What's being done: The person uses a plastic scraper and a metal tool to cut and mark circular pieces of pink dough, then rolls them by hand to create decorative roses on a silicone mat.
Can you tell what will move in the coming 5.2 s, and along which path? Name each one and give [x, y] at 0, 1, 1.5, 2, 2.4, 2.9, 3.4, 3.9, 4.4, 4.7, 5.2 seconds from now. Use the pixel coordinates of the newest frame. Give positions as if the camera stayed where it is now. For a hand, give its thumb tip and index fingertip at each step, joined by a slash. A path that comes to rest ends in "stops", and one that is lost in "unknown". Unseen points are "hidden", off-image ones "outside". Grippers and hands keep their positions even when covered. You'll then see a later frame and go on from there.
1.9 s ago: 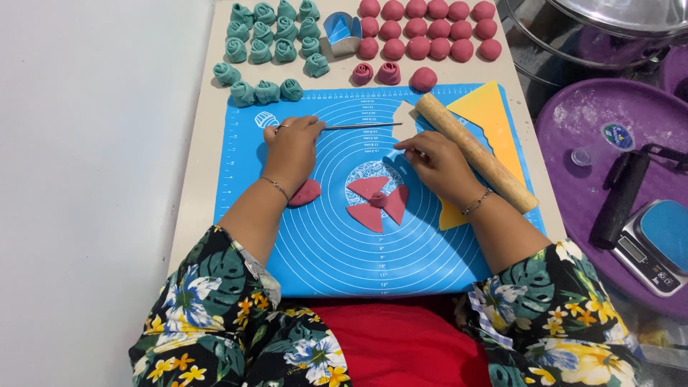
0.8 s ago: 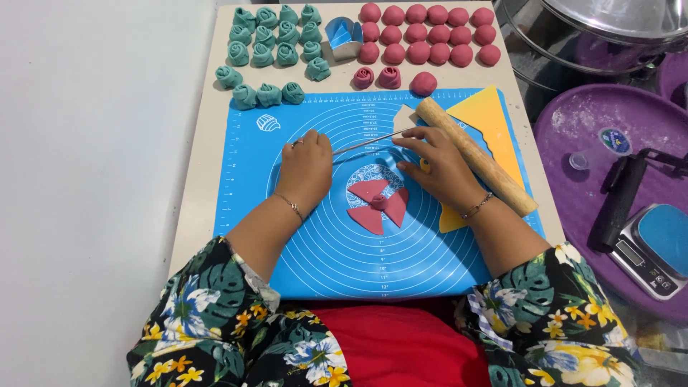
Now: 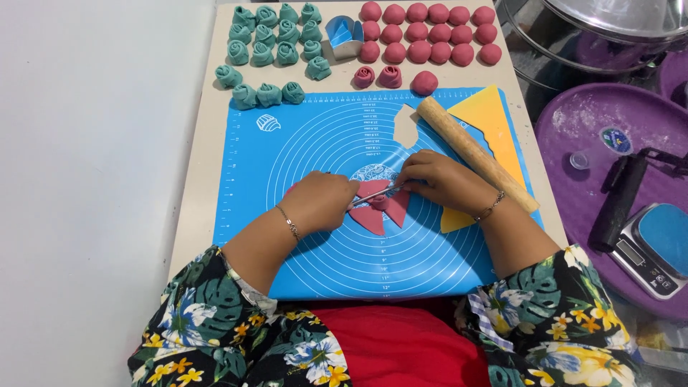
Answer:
left hand: [343, 205]/[351, 192] [345, 199]/[364, 184] [349, 204]/[363, 187] [347, 203]/[362, 186] [346, 200]/[361, 181] [350, 208]/[357, 203] [351, 199]/[357, 184] [347, 199]/[349, 191] [350, 204]/[355, 193] [346, 194]/[347, 186] [345, 201]/[347, 198]
right hand: [404, 190]/[399, 188] [416, 185]/[400, 184] [414, 186]/[398, 186] [411, 186]/[397, 185] [410, 184]/[396, 183] [412, 187]/[399, 187] [411, 184]/[396, 182] [410, 182]/[396, 182] [413, 185]/[399, 188] [414, 178]/[397, 179] [414, 184]/[397, 185]

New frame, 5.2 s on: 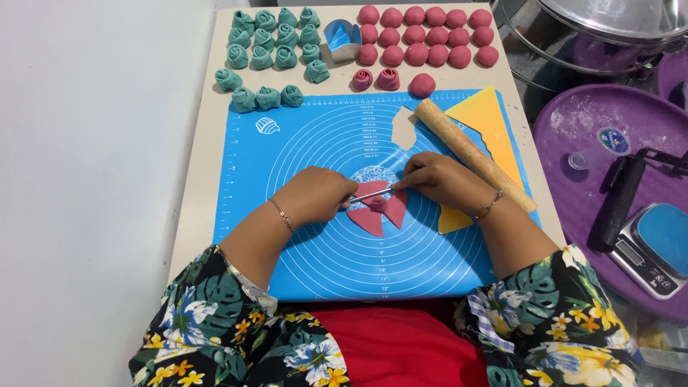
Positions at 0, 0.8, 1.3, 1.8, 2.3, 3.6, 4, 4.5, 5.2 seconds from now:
left hand: [344, 203]/[347, 200] [348, 209]/[346, 203] [345, 195]/[338, 191] [344, 205]/[340, 201] [344, 197]/[342, 196] [343, 202]/[344, 198] [343, 203]/[340, 201] [338, 192]/[337, 190] [347, 202]/[343, 201]

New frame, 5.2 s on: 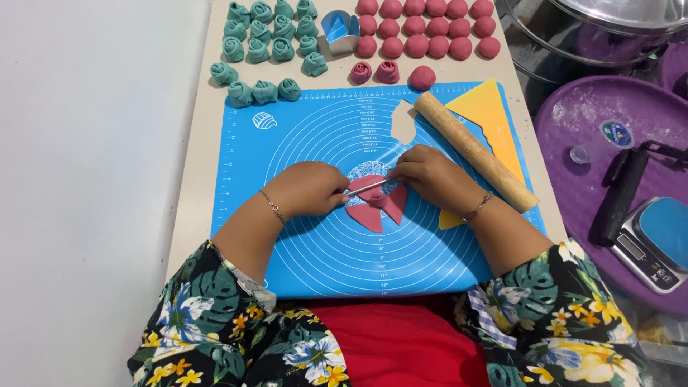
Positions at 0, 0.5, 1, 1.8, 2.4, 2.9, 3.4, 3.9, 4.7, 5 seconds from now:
small yellow plastic scraper with handle: [444, 212] [444, 212] [444, 212] [444, 212] [441, 203] stops
right hand: [402, 179]/[390, 177] [411, 189]/[395, 187] [409, 187]/[394, 182] [410, 184]/[394, 182] [404, 180]/[395, 180] [403, 181]/[396, 182] [403, 180]/[396, 179] [407, 176]/[398, 176] [404, 181]/[395, 180] [403, 174]/[394, 173]

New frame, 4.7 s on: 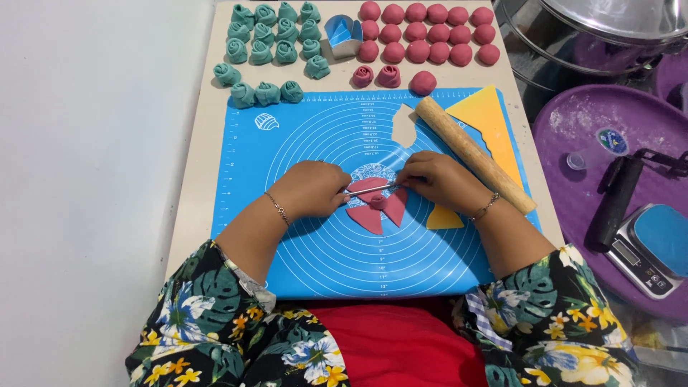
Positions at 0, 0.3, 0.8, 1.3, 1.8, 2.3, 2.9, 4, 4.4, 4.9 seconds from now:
right hand: [404, 184]/[396, 182] [403, 177]/[395, 176] [404, 181]/[397, 180] [401, 178]/[395, 176] [411, 183]/[399, 182] [419, 185]/[398, 181] [418, 186]/[393, 179] [414, 190]/[393, 186] [415, 194]/[392, 186] [414, 196]/[390, 187]

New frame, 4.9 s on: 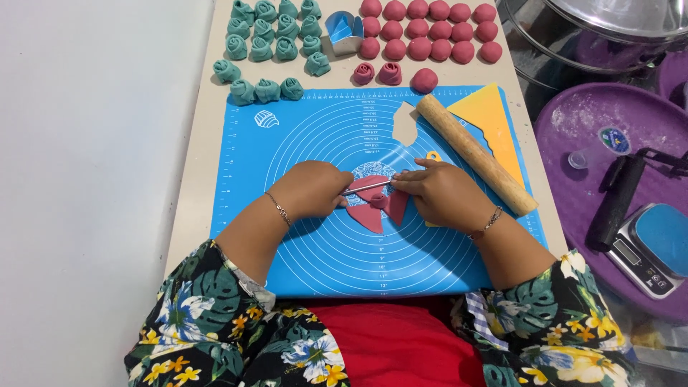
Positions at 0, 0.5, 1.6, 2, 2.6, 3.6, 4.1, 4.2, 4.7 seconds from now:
left hand: [344, 202]/[344, 189] [343, 187]/[343, 170] [345, 185]/[340, 177] [346, 203]/[344, 198] [346, 211]/[347, 205] [348, 207]/[346, 203] [345, 207]/[344, 201] [346, 209]/[345, 205] [342, 192]/[338, 189]
right hand: [415, 194]/[391, 185] [418, 190]/[388, 175] [417, 186]/[384, 171] [424, 189]/[393, 181] [423, 193]/[396, 188] [426, 199]/[396, 190] [426, 196]/[393, 184] [426, 196]/[395, 188] [426, 194]/[386, 177]

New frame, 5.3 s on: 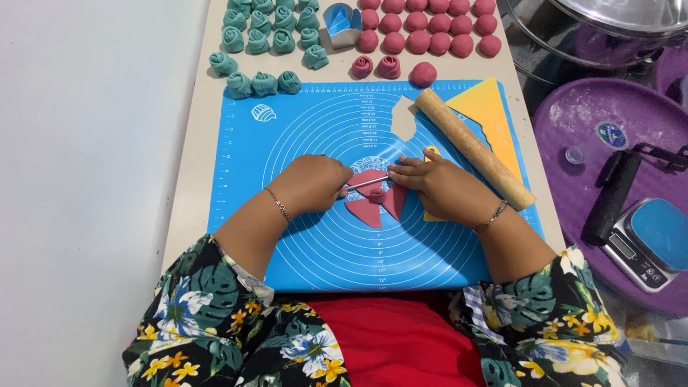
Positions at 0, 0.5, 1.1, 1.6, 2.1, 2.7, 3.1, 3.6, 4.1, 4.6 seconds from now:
thin metal rod: [355, 185] [352, 182] [351, 178] [350, 173] [363, 155] [375, 147] [398, 151] [398, 193] [388, 198] [390, 198]
left hand: [343, 191]/[342, 185] [345, 188]/[340, 178] [343, 182]/[340, 170] [340, 174]/[340, 165] [353, 182]/[360, 178] [356, 194]/[356, 191] [369, 170]/[373, 168] [378, 190]/[379, 170] [381, 209]/[383, 176] [393, 221]/[396, 181]
right hand: [422, 188]/[390, 179] [424, 186]/[386, 171] [424, 186]/[386, 173] [413, 175]/[381, 162] [405, 149]/[402, 151] [424, 144]/[413, 145] [432, 141]/[419, 141] [412, 159]/[408, 167] [399, 168]/[393, 170] [395, 172]/[392, 166]

